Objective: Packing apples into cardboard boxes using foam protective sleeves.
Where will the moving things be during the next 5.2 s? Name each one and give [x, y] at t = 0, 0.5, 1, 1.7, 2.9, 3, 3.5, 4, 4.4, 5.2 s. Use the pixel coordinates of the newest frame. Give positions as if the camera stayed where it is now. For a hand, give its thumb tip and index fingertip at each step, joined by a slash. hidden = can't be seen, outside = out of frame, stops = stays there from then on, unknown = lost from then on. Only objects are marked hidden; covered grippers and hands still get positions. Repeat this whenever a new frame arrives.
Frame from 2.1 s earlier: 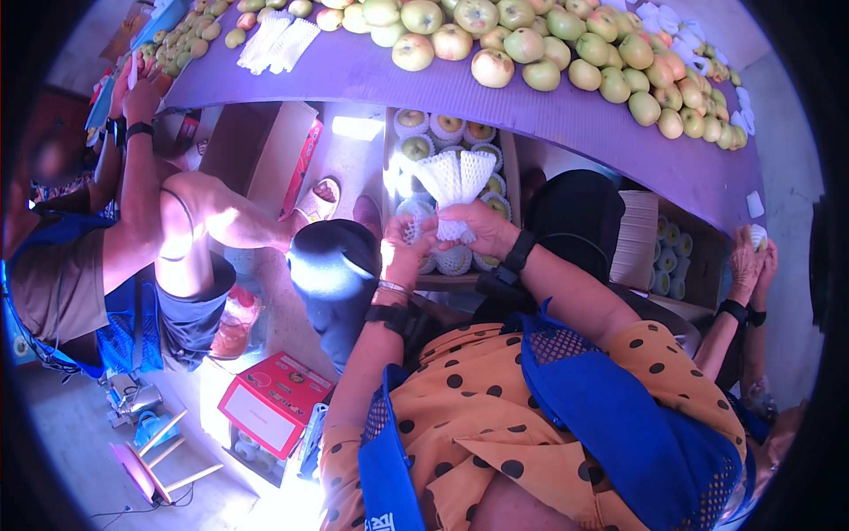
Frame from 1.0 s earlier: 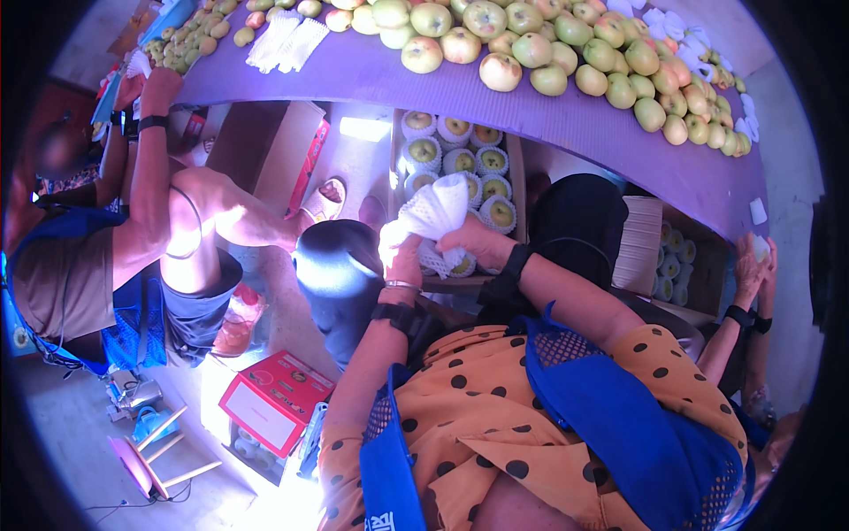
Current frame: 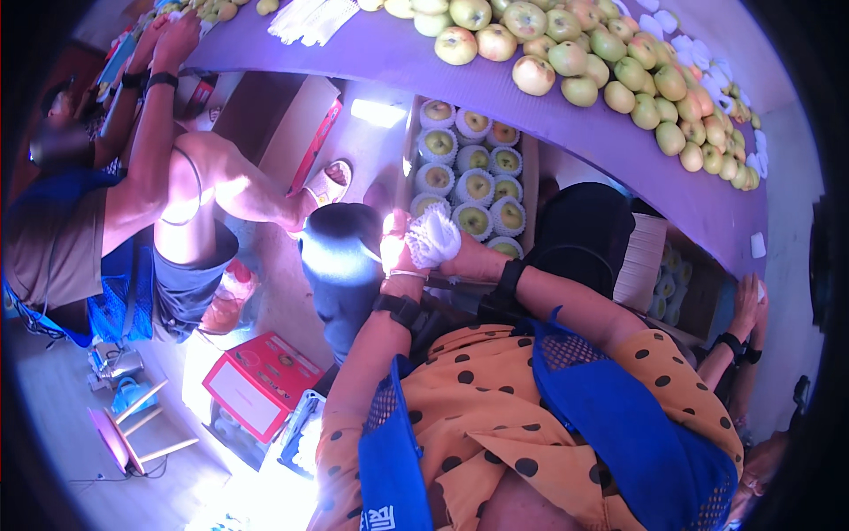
bunch of white foam sleeves: [432, 238] [471, 215] [461, 209] [447, 200] [461, 201] [453, 206] [461, 201] [469, 198] [472, 185] [494, 174]
left hand: [439, 211]/[431, 206] [391, 265]/[417, 281] [318, 420]/[314, 428] [327, 439]/[323, 440] [430, 221]/[429, 212] [424, 217]/[424, 205] [441, 224]/[440, 217] [398, 217]/[395, 220] [442, 233]/[427, 227] [419, 222]/[416, 211]
right hand: [430, 267]/[422, 252] [450, 225]/[442, 212] unknown

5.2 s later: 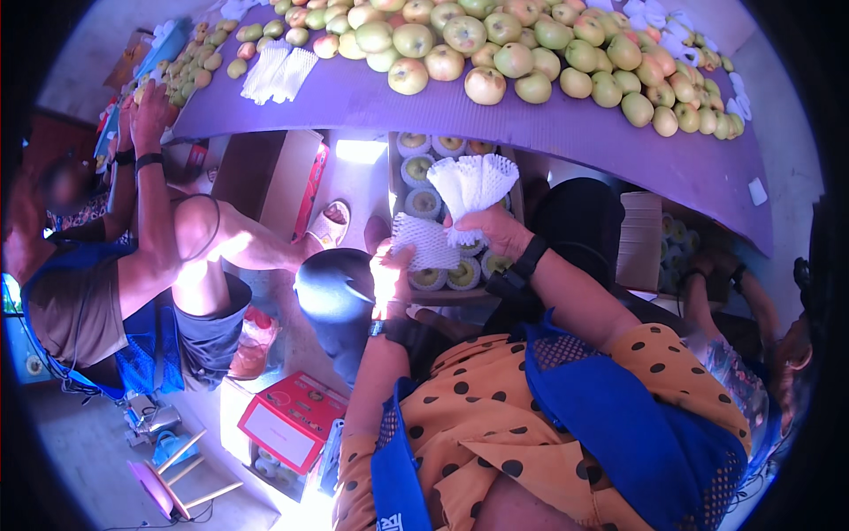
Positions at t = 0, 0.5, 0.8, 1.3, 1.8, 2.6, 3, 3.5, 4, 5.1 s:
bunch of white foam sleeves: [471, 189] [448, 214] [436, 227] [424, 237] [434, 253] [462, 257] [432, 254] [440, 267] [350, 185] [289, 69]
left hand: [411, 247]/[408, 237] [392, 246]/[391, 223] [410, 245]/[402, 219] [420, 250]/[414, 235] [398, 240]/[410, 236] [398, 230]/[409, 255] [327, 238]/[335, 231] [454, 267]/[435, 237] [340, 213]/[329, 194] [289, 89]/[277, 76]
right hand: [462, 228]/[444, 211] [452, 247]/[434, 226] [447, 259]/[427, 240] [429, 278]/[409, 241] [438, 296]/[418, 276] [449, 276]/[445, 264] [446, 247]/[450, 242] [439, 240]/[440, 235] [431, 236]/[407, 176] [427, 235]/[428, 229]

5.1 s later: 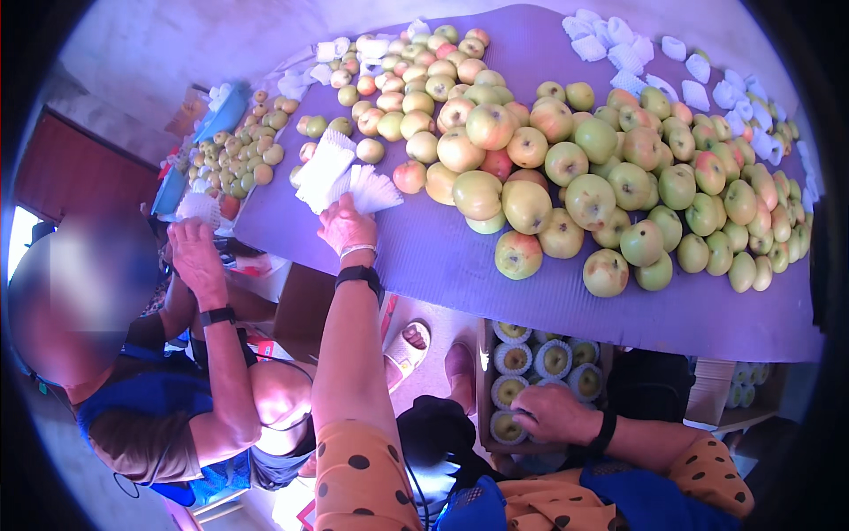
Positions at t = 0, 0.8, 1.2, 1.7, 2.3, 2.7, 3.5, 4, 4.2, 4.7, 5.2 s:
bunch of white foam sleeves: [363, 192] [359, 213] stops
large pale green apple: [478, 194] [478, 194] [478, 194] [478, 194] [473, 196] [336, 158] [342, 170] stops
pale yellow-green apple: [460, 149] [460, 149] [460, 149] [460, 149] [460, 149] [460, 149] [460, 149] [460, 149] [460, 149] [466, 151] [387, 110]
left hand: [366, 219]/[350, 201] [393, 349]/[363, 319] [355, 423]/[350, 413] [452, 325]/[448, 321] [508, 313]/[488, 281] [483, 306]/[478, 295] [470, 316]/[472, 309] [465, 311]/[468, 305] [473, 310]/[475, 304] [475, 309]/[481, 305] [486, 312]/[493, 308]
right hand: [518, 419]/[520, 409] [525, 397]/[528, 391] [519, 395]/[520, 382] [501, 224]/[484, 162] [500, 210]/[478, 165] [368, 174]/[355, 119] [381, 165]/[353, 145] [445, 74]/[436, 50] [490, 137]/[466, 93] [497, 160]/[460, 133] [401, 134]/[389, 90]

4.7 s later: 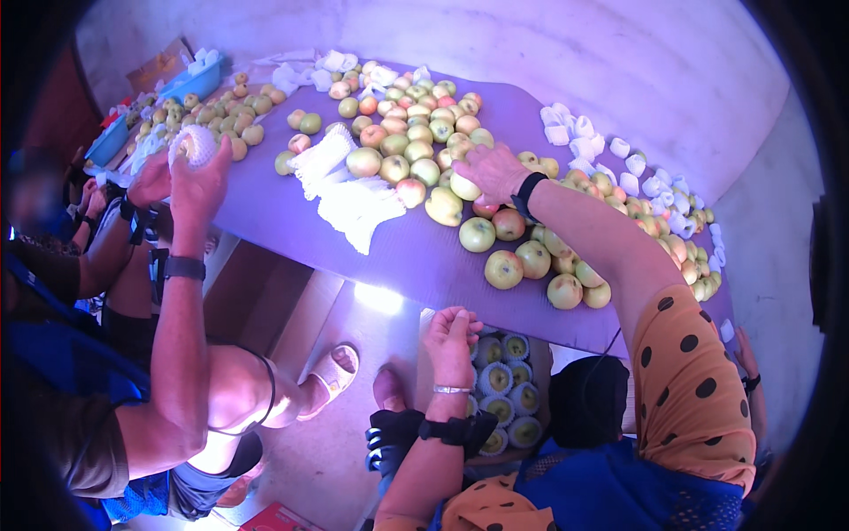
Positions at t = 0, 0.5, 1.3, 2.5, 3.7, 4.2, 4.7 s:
pale yellow-green apple: [466, 183] [419, 127] [377, 133] [401, 141] stops
blemished yellow-green apple: hidden hidden hidden [531, 212] [396, 172] [430, 142] [412, 160]
left hand: [463, 311]/[464, 310] [472, 315]/[474, 313] [479, 321]/[478, 319] [463, 315]/[465, 314] [470, 313]/[473, 312] [468, 315]/[471, 314] [475, 314]/[479, 314]
right hand: [486, 197]/[463, 168] [422, 152]/[422, 113] [395, 141]/[388, 116] [535, 240]/[527, 200] [405, 188]/[400, 148] [432, 157]/[442, 127] [417, 181]/[419, 140]

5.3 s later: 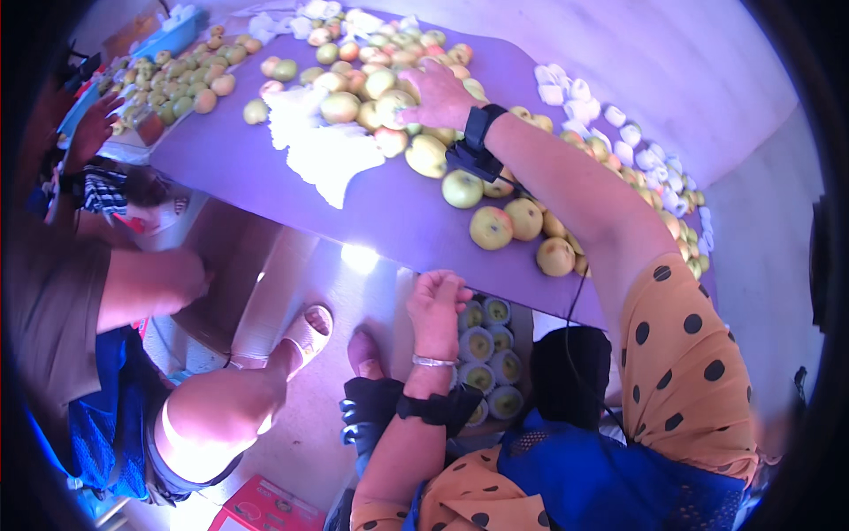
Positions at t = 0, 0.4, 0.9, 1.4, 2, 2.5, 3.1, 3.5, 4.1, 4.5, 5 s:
yellow apple with red blush: [491, 227] [491, 227] [487, 236] [420, 230] [356, 180] [362, 190] stops
yellow apple: [427, 155] [427, 155] [427, 155] [427, 155] [427, 155] [376, 174] [401, 167] stops
yellow-pink apple: [556, 256] [556, 256] [556, 256] [556, 256] [556, 256] [556, 256] [556, 256] [555, 257] [422, 241] [405, 206] [410, 210]
left hand: [454, 278]/[456, 277] [452, 275]/[455, 274] [451, 273]/[453, 273] [422, 277]/[415, 272] [428, 278]/[428, 273] [426, 277]/[424, 273] [431, 276]/[431, 271] [434, 277]/[434, 273] [401, 277]/[397, 273] [402, 274]/[400, 272] [398, 274]/[390, 271]
right hand: [407, 118]/[411, 78] [498, 232]/[503, 199] [491, 254]/[500, 215] [435, 251]/[425, 204] [360, 203]/[359, 165] [385, 186]/[381, 151] [567, 276]/[575, 231] [552, 276]/[563, 242] [424, 259]/[422, 215] [398, 229]/[400, 180] [502, 181]/[521, 145]

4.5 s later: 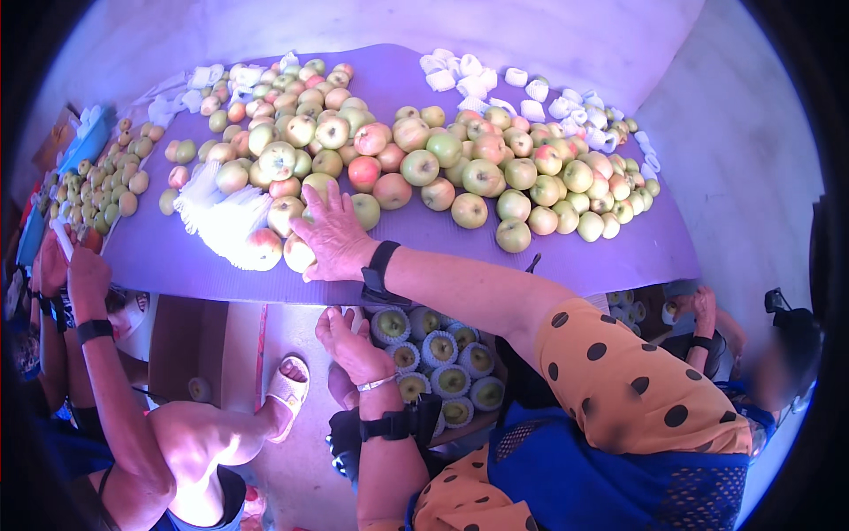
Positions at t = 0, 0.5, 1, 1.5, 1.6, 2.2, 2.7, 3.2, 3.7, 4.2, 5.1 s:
green apple: [419, 167] [419, 167] [406, 162] [298, 177] [289, 183] [309, 155] [309, 155] [309, 155] [309, 155] [309, 155] hidden
large yellow-green apple: [482, 178] [482, 178] [482, 178] [482, 178] [482, 178] [475, 179] [470, 154] [465, 159] [334, 187] [336, 186] hidden
left hand: [327, 312]/[331, 309] [324, 313]/[322, 310] [334, 308]/[334, 305] [331, 310]/[334, 306] [328, 312]/[330, 309] [328, 312]/[327, 310] [332, 310]/[332, 305] [339, 306]/[342, 303] [338, 307]/[341, 303] [329, 303]/[330, 302] [358, 499]/[359, 480]
right hand: [316, 270]/[302, 224] [398, 189]/[405, 147] [406, 182]/[410, 143] [301, 193]/[290, 152] [294, 199]/[280, 158] [460, 175]/[471, 150] [471, 167]/[486, 134] [461, 164]/[471, 147] [345, 208]/[337, 166] [361, 227]/[357, 183] [484, 386]/[473, 382]

